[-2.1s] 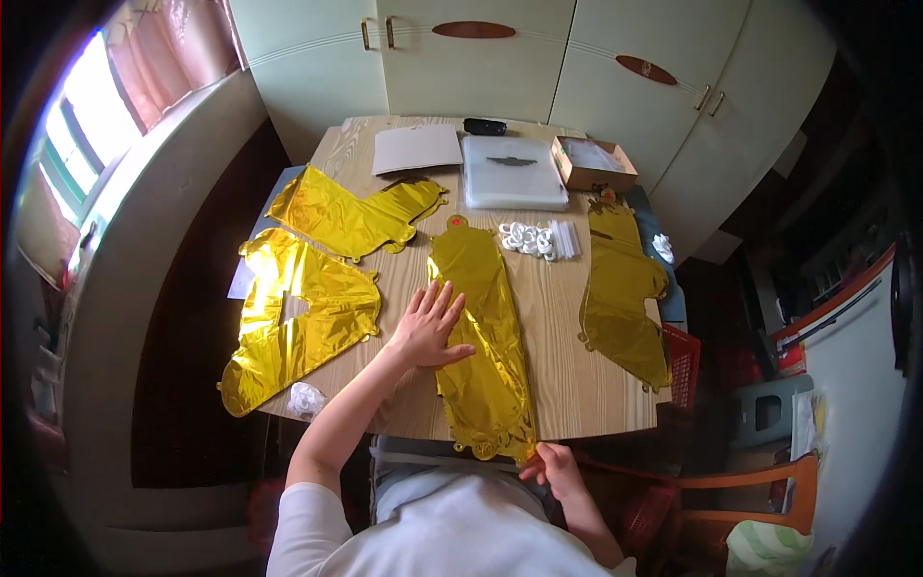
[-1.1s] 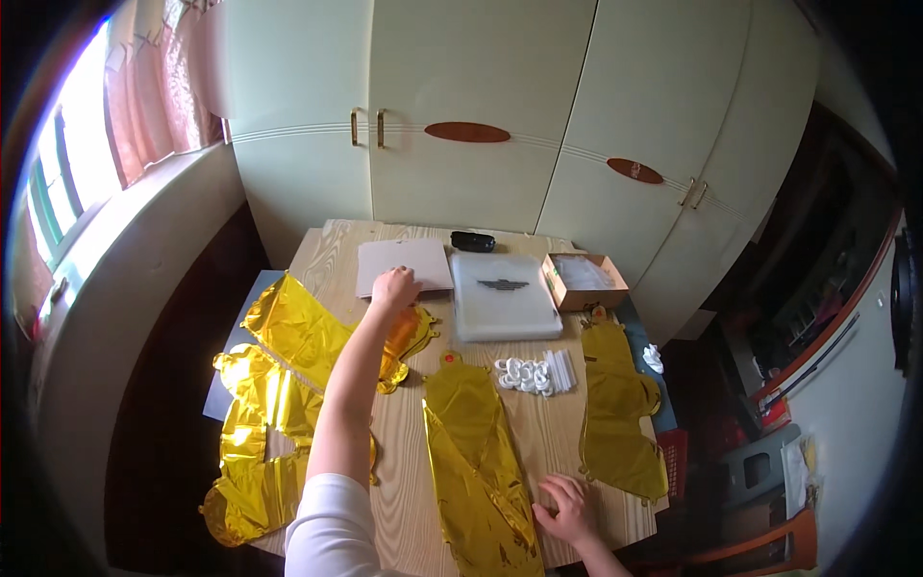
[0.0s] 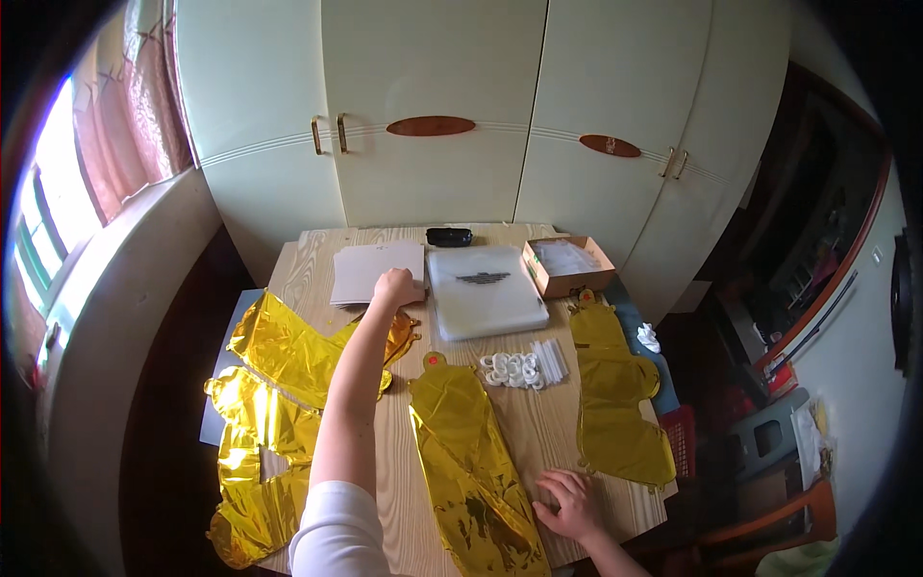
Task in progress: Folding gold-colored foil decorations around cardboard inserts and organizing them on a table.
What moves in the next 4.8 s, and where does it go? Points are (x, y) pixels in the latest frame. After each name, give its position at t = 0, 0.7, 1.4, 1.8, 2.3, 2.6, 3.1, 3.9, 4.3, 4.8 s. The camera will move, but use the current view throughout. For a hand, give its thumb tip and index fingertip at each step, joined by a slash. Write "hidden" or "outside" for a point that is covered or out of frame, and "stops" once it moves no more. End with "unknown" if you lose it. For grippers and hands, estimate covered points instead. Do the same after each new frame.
cardboard insert with hang slot: (379, 271) (380, 270) (374, 271) (376, 273) (378, 270) (379, 271) (378, 268) (463, 439) (467, 452) (464, 458)
left hand: (419, 295)/(409, 287) (419, 302)/(410, 294) (416, 295)/(404, 296) (410, 293)/(407, 293) (405, 297)/(400, 297) (406, 306)/(404, 296) (401, 293)/(398, 291) (498, 487)/(495, 494) (449, 489)/(455, 457) (442, 492)/(448, 467)
right hand: (535, 503)/(540, 482) (535, 503)/(540, 483) (535, 503)/(539, 482) (535, 503)/(539, 482) (534, 502)/(538, 482) (534, 502)/(538, 482) (535, 502)/(539, 482) (549, 467)/(536, 446) (520, 458)/(517, 439) (518, 472)/(515, 452)

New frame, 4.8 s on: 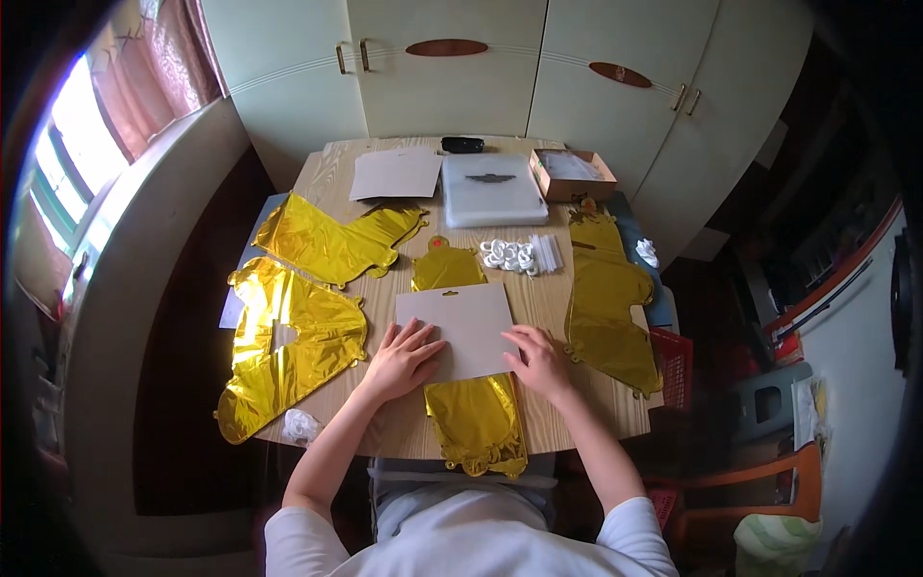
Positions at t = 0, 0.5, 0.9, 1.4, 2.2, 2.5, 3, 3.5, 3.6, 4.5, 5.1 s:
long gold foil balloon: (473, 407) (473, 407) (473, 407) (470, 406) (466, 449) stops
cardboard insert with hang slot: (456, 332) (454, 334) (455, 335) (456, 333) (461, 375) stops
left hand: (434, 365)/(441, 341) (435, 373)/(449, 354) (434, 375)/(451, 356) (437, 373)/(451, 356) (436, 418)/(454, 402) (431, 421)/(454, 404) (430, 421)/(455, 405) (431, 422)/(455, 406) (431, 421)/(453, 406) (416, 461)/(428, 427) (420, 441)/(430, 424)
right hand: (506, 354)/(505, 333) (496, 363)/(487, 352) (493, 388)/(486, 357) (507, 459)/(498, 448) (497, 507)/(489, 501) (497, 508)/(487, 502) (524, 462)/(504, 418) (517, 454)/(502, 417) (516, 453)/(503, 418) (513, 451)/(502, 417) (509, 427)/(506, 412)

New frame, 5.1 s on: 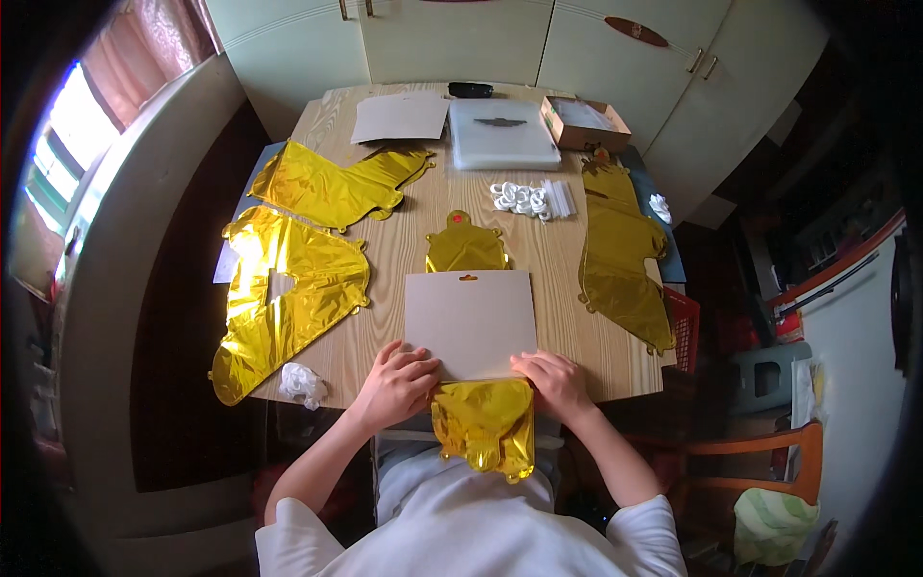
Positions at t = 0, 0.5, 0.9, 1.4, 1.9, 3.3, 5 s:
long gold foil balloon: (482, 405) (472, 338) (474, 324) (473, 322) (473, 316) (473, 312) (476, 303)
left hand: (426, 395)/(437, 376) (438, 372)/(429, 367) (439, 366)/(431, 360) (429, 352)/(422, 349) (500, 429)/(495, 370) (491, 429)/(495, 368) unknown
right hand: (520, 379)/(518, 364) (507, 364)/(525, 346) (509, 358)/(527, 335) (510, 356)/(523, 334) (510, 355)/(525, 334) (502, 322)/(502, 295) (507, 332)/(509, 289)

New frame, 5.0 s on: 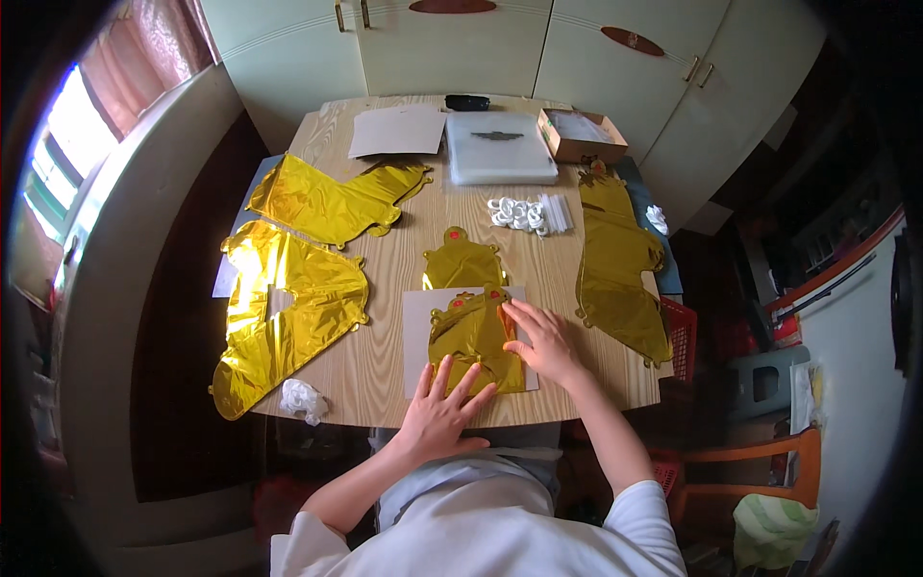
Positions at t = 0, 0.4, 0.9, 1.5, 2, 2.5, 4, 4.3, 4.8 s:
cardboard insert with hang slot: (470, 340) (470, 340) (471, 338) (579, 257) (595, 296) stops
right hand: (505, 347)/(507, 305) (503, 300)/(515, 265) (511, 284)/(518, 279) (634, 236)/(631, 229) (611, 300)/(615, 287) (483, 367)/(484, 322) (428, 298)/(420, 269) (523, 262)/(532, 229) (596, 283)/(610, 252)

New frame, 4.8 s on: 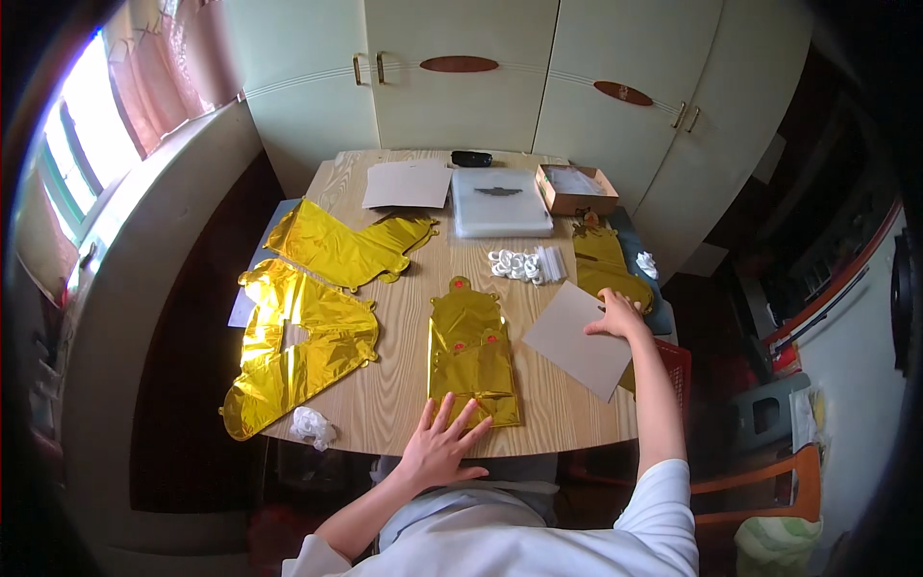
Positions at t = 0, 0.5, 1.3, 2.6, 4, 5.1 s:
long gold foil balloon: (470, 356) (470, 356) (470, 356) (470, 356) (469, 320) (464, 321)
cardboard insert with hang slot: (581, 339) (550, 374) (365, 400) (459, 404) (469, 407) (469, 407)
left hand: (487, 470)/(491, 416) (464, 467)/(437, 424) (316, 421)/(309, 399) (484, 450)/(488, 411) (498, 431)/(500, 391) (499, 434)/(501, 392)
right hand: (589, 327)/(603, 298) (569, 326)/(561, 318) (504, 415)/(493, 389) (515, 394)/(507, 368) (489, 324)/(501, 295) (494, 350)/(501, 337)

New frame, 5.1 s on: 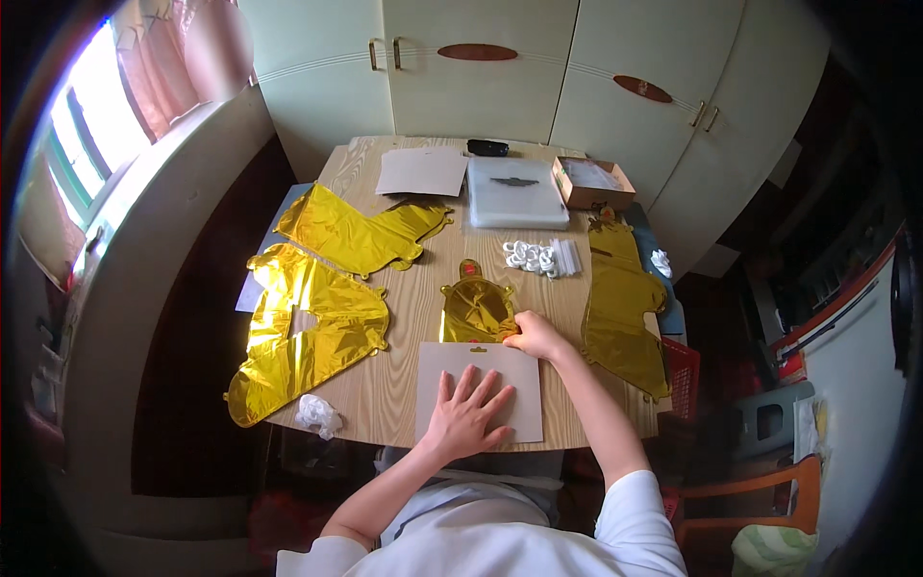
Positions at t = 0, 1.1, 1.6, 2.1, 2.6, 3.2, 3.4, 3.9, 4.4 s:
long gold foil balloon: (476, 313) (472, 331) (477, 391) (476, 393) (476, 385) (479, 387) (479, 390) (480, 392) (491, 396)
left hand: (507, 429)/(511, 386) (509, 448)/(509, 404) (507, 449)/(502, 405) (508, 450)/(502, 407) (479, 450)/(483, 425) (441, 407)/(461, 375) (438, 415)/(460, 379) (443, 422)/(457, 384) (481, 400)/(483, 362)
right hand: (504, 343)/(511, 330) (495, 347)/(497, 336) (506, 382)/(501, 373) (506, 392)/(498, 381) (507, 392)/(500, 385) (507, 395)/(501, 390) (510, 397)/(501, 391) (518, 417)/(515, 401) (513, 409)/(516, 396)

